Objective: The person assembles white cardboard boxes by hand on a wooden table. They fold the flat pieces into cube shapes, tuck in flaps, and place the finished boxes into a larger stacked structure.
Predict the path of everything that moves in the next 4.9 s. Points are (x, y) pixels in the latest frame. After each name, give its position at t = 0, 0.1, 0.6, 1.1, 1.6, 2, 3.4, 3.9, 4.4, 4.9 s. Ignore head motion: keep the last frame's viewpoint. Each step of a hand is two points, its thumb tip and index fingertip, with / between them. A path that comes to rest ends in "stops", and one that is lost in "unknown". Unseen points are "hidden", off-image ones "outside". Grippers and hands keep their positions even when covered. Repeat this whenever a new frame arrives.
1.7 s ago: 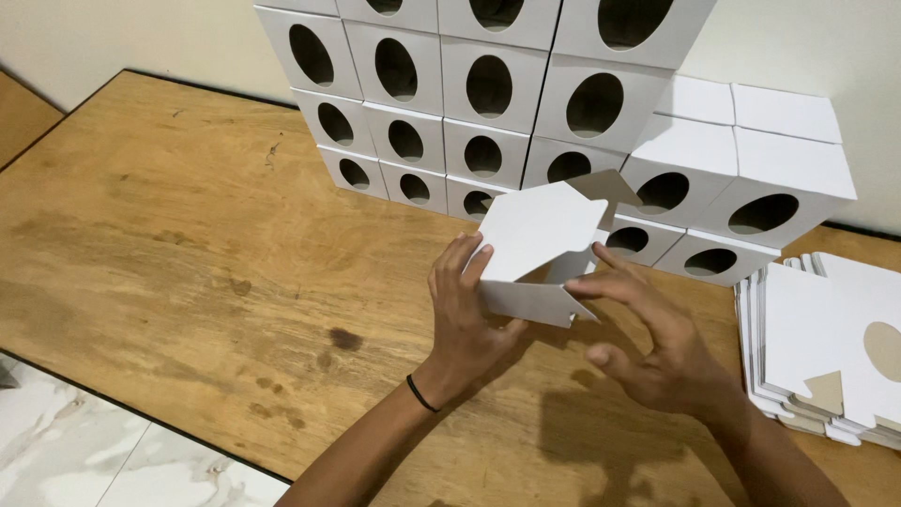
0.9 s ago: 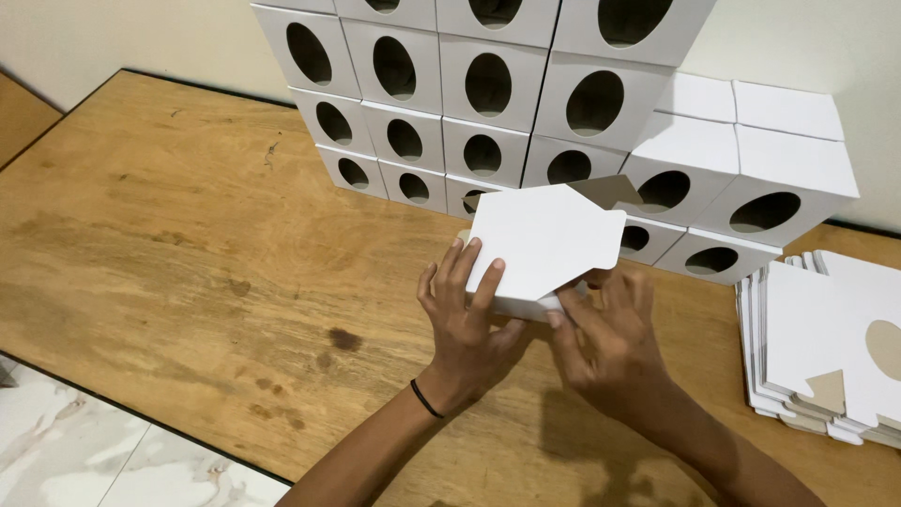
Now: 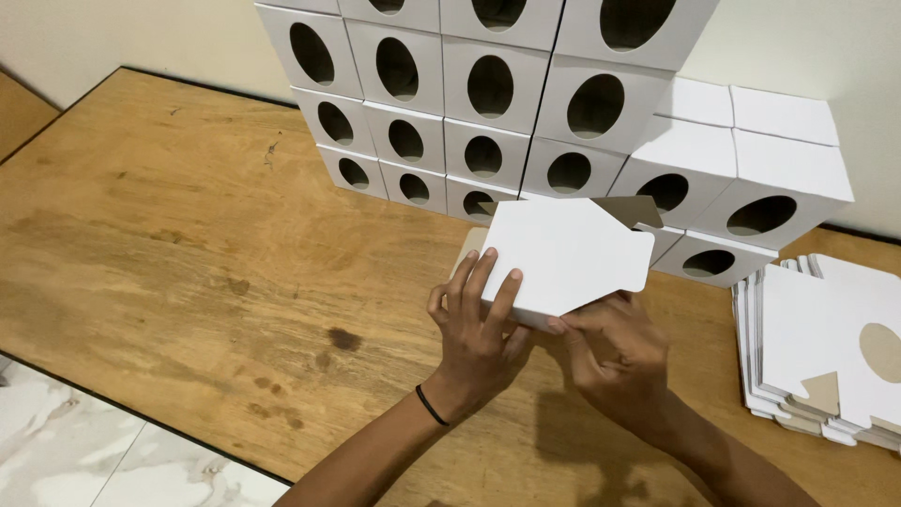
white cardboard box with oval window: (549, 265) (545, 264) (535, 258) (529, 249) (551, 264) (548, 263) (540, 279) (563, 291) (551, 285) (554, 289)
left hand: (522, 309)/(517, 276) (524, 307)/(515, 272) (519, 299)/(505, 264) (523, 297)/(494, 257) (525, 305)/(516, 266) (521, 302)/(510, 264) (549, 332)/(480, 269) (558, 345)/(522, 291) (552, 336)/(501, 282) (549, 337)/(499, 284)
right hand: (558, 318)/(561, 321) (555, 314)/(564, 309) (556, 309)/(547, 303) (545, 305)/(560, 303) (547, 323)/(576, 348) (546, 328)/(580, 347) (540, 375)/(557, 337) (549, 374)/(575, 368) (558, 343)/(565, 269) (557, 350)/(558, 320)

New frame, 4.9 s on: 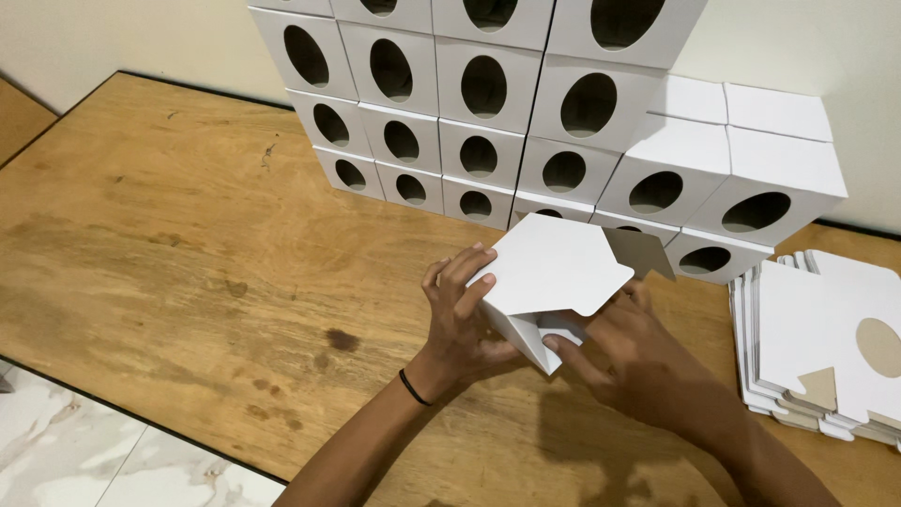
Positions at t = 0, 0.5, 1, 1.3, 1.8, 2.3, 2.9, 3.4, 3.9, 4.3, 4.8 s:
white cardboard box with oval window: (549, 286) (551, 292) (551, 295) (554, 296) (542, 287) (543, 287) (542, 288) (542, 299) (547, 311) stops
left hand: (545, 334)/(494, 281) (547, 335)/(495, 283) (543, 333)/(495, 282) (538, 328)/(502, 275) (542, 339)/(493, 262) (541, 333)/(493, 267) (537, 334)/(494, 258) (546, 340)/(494, 265) (554, 347)/(506, 297) (557, 352)/(515, 298) (558, 353)/(515, 293)
right hand: (553, 346)/(554, 317) (553, 358)/(561, 328) (572, 360)/(558, 343) (577, 345)/(586, 352) (571, 338)/(575, 331) (571, 342)/(561, 323) (612, 278)/(614, 234) (585, 321)/(569, 275) (600, 293)/(612, 293) (610, 284)/(631, 309) (606, 284)/(638, 311)

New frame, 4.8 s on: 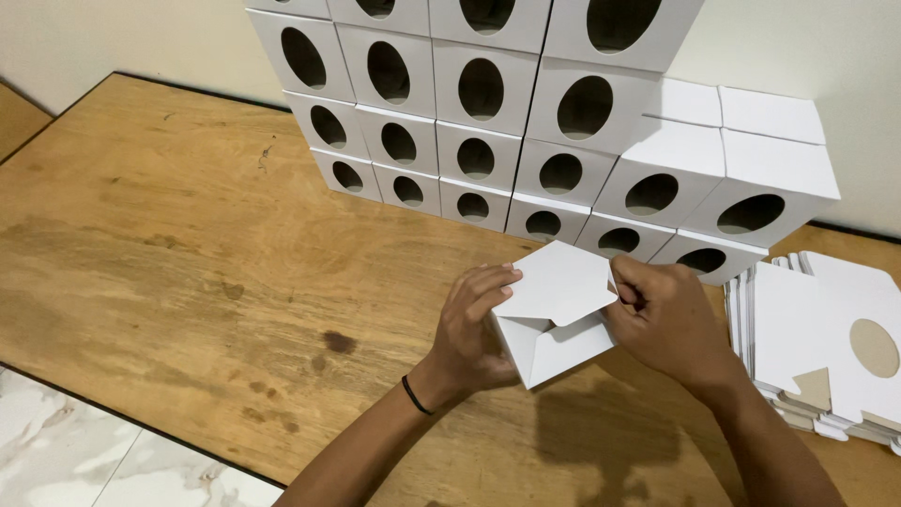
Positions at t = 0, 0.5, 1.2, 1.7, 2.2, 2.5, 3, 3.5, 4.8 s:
white cardboard box with oval window: (550, 315) (552, 318) (545, 311) (539, 306) (533, 301) (533, 301) (530, 299) (530, 297) (542, 315)
left hand: (556, 355)/(512, 295) (554, 359)/(511, 296) (548, 351)/(495, 284) (544, 342)/(485, 282) (540, 338)/(480, 277) (539, 340)/(480, 278) (537, 338)/(475, 276) (539, 339)/(474, 275) (508, 358)/(501, 258)
right hand: (603, 286)/(635, 312) (615, 268)/(636, 314) (606, 282)/(633, 311) (605, 287)/(626, 317) (597, 288)/(616, 318) (602, 291)/(627, 321) (597, 292)/(621, 317) (604, 301)/(636, 327) (578, 391)/(585, 241)

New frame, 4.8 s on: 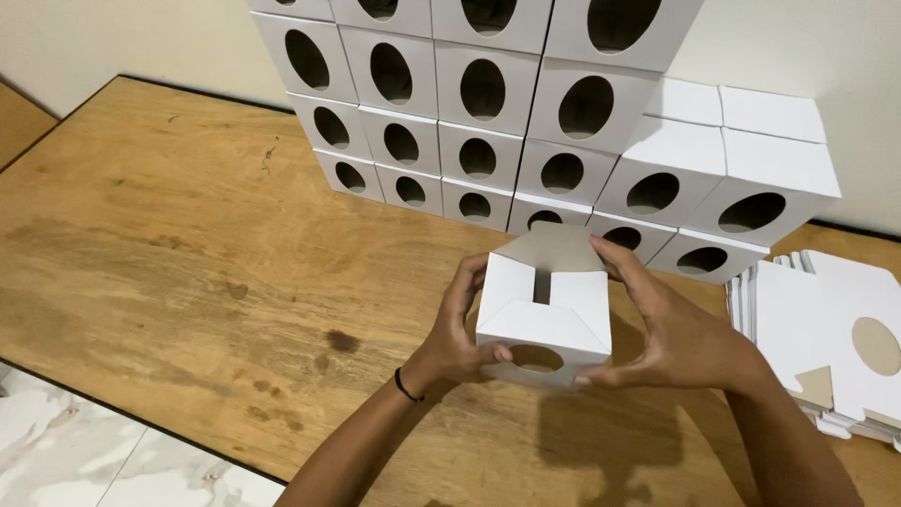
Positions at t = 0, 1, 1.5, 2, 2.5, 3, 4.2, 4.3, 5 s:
white cardboard box with oval window: (543, 313) (513, 265) (488, 270) (499, 273) (507, 278) stops
left hand: (510, 355)/(503, 257) (495, 281)/(514, 254) (483, 267)/(492, 289) (492, 278)/(497, 308) (504, 280)/(495, 317) (508, 282)/(504, 315) (491, 280)/(487, 322) (488, 278)/(486, 319) (494, 283)/(488, 326)
right hand: (580, 388)/(586, 239) (496, 330)/(572, 268) (536, 331)/(535, 274) (540, 313)/(541, 238) (548, 328)/(545, 292) (543, 322)/(556, 301) (533, 320)/(528, 295) (530, 320)/(527, 292) (522, 318)/(544, 275)

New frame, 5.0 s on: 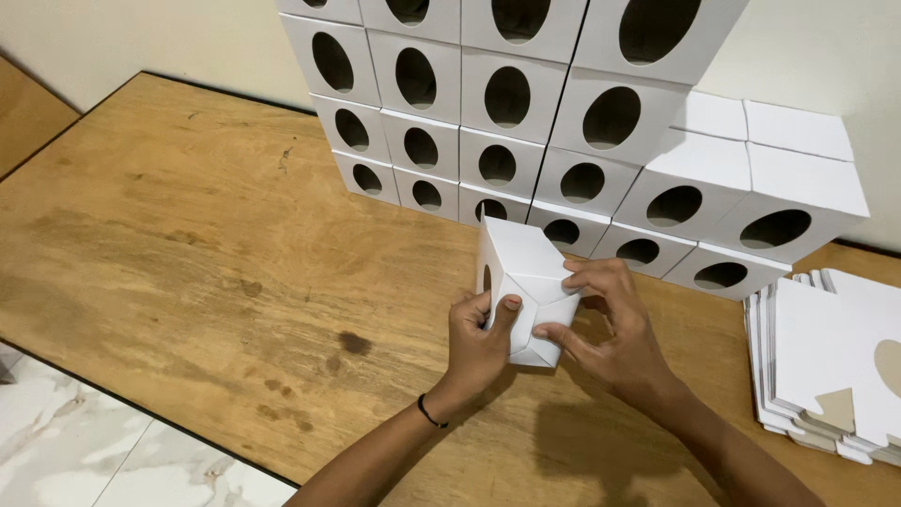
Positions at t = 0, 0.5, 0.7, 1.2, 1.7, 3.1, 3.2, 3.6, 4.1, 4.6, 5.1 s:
white cardboard box with oval window: (528, 290) (524, 288) (525, 291) (536, 280) (540, 278) (503, 286) (502, 278) (501, 277) (508, 278) stops
left hand: (513, 291)/(504, 333) (494, 287)/(499, 330) (503, 290)/(503, 334) (535, 293)/(530, 321) (557, 321)/(553, 316) (539, 324)/(541, 331) (537, 315)/(539, 323) (536, 316)/(538, 316) (535, 320)/(542, 315) (536, 329)/(533, 316) (529, 336)/(524, 320)
right hand: (541, 327)/(565, 285) (547, 329)/(554, 248) (546, 330)/(555, 252) (546, 322)/(569, 256) (594, 290)/(582, 236) (565, 303)/(550, 277) (555, 300)/(528, 299) (544, 304)/(549, 310) (538, 320)/(554, 330) (536, 326)/(554, 335) (537, 331)/(555, 333)

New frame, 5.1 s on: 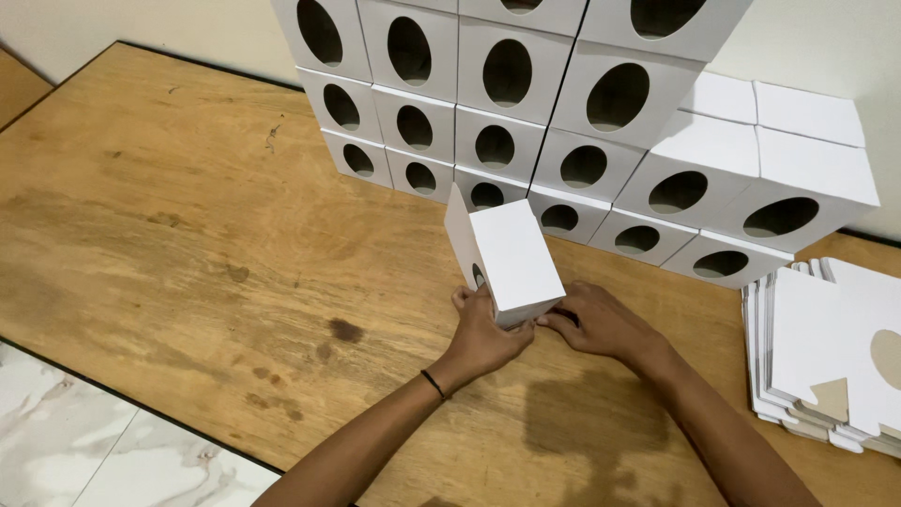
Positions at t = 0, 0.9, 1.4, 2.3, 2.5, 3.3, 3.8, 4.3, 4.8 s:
left hand: (526, 325)/(521, 308) (528, 323)/(527, 297) (529, 324)/(526, 293) (526, 327)/(522, 301) (526, 325)/(522, 297) stops
right hand: (534, 320)/(552, 322) (541, 317)/(561, 329) (541, 321)/(568, 332) (539, 326)/(560, 329) (540, 328)/(562, 329) (540, 320)/(571, 335) (541, 319)/(571, 334) (545, 315)/(567, 330) (550, 312)/(564, 323)

